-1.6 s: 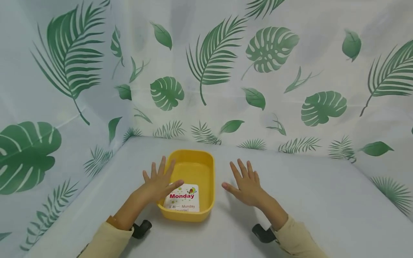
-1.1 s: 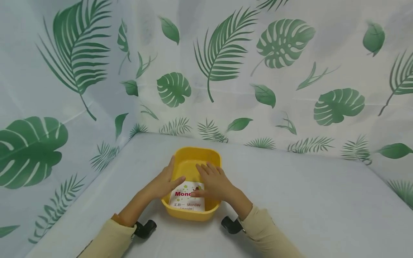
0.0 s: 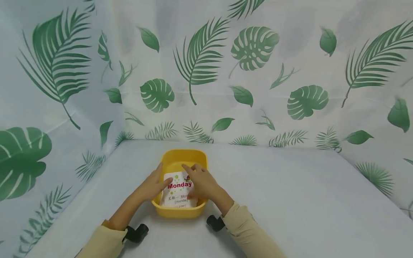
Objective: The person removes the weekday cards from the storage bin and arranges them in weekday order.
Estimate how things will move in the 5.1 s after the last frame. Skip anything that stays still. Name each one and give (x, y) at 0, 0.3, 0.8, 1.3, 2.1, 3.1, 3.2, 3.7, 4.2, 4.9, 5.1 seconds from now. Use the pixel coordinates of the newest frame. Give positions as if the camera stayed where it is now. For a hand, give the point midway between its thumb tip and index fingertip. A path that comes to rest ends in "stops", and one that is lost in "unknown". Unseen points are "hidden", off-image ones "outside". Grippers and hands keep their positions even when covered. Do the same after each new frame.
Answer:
Monday card: (179, 189) (184, 174) (192, 160) (225, 156) (221, 172) (222, 174) stops
right hand: (191, 180) (196, 169) (210, 152) (242, 150) (236, 164) (236, 169) (236, 169) (236, 171) (236, 171) (215, 156) (201, 159)

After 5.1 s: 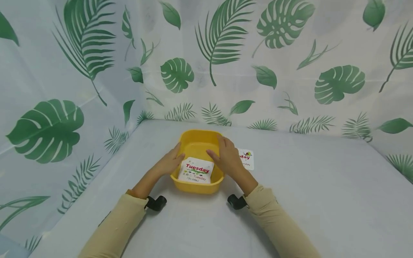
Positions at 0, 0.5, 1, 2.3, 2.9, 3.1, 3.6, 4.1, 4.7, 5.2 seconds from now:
Tuesday card: (197, 171) (197, 171) (196, 170) (207, 147) (247, 138) (264, 144) (274, 154) (275, 159) stops
right hand: (220, 143) (207, 161) (209, 166) (222, 140) (265, 130) (280, 134) (290, 145) (291, 152) (291, 158) (290, 159)

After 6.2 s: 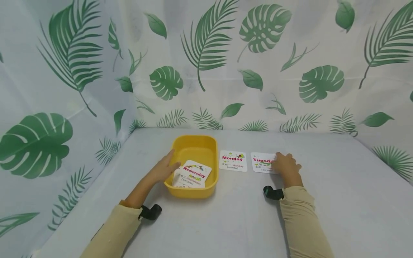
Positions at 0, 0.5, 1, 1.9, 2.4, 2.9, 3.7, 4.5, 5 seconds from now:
Wednesday card: (194, 174) (194, 174) (194, 174) (189, 173) (189, 168) (197, 157) (289, 146) (296, 162) (296, 163)
right hand: (281, 159) (262, 151) (214, 154) (200, 174) (201, 165) (209, 153) (309, 137) (316, 156) (315, 158)

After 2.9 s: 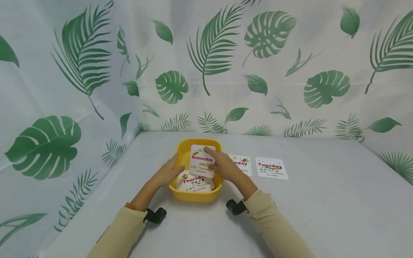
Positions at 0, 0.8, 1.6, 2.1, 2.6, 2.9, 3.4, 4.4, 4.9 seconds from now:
Wednesday card: (202, 161) (295, 150) (301, 167) (301, 168) stops
right hand: (213, 156) (314, 141) (322, 161) (321, 163) stops

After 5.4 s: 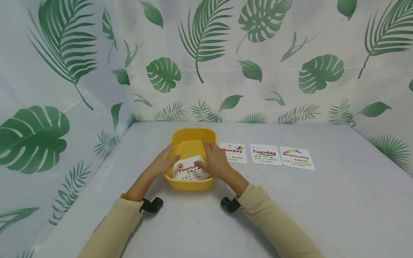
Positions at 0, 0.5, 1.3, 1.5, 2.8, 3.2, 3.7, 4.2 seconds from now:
Thursday card: (190, 168) (189, 169) (189, 163) (190, 160) (239, 160) (233, 174) stops

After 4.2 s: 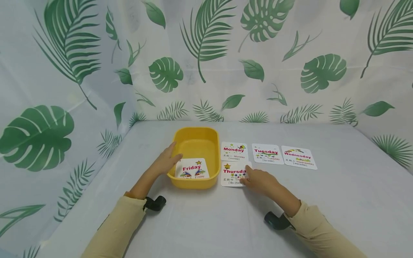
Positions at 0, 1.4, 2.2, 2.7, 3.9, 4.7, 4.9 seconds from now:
Thursday card: (236, 174) (235, 176) (226, 175) stops
Friday card: (192, 169) (192, 169) (192, 169) (187, 168) (185, 158) (219, 144) (233, 146)
right hand: (251, 174) (249, 179) (227, 153) (203, 165) (200, 154) (238, 141) (253, 144)

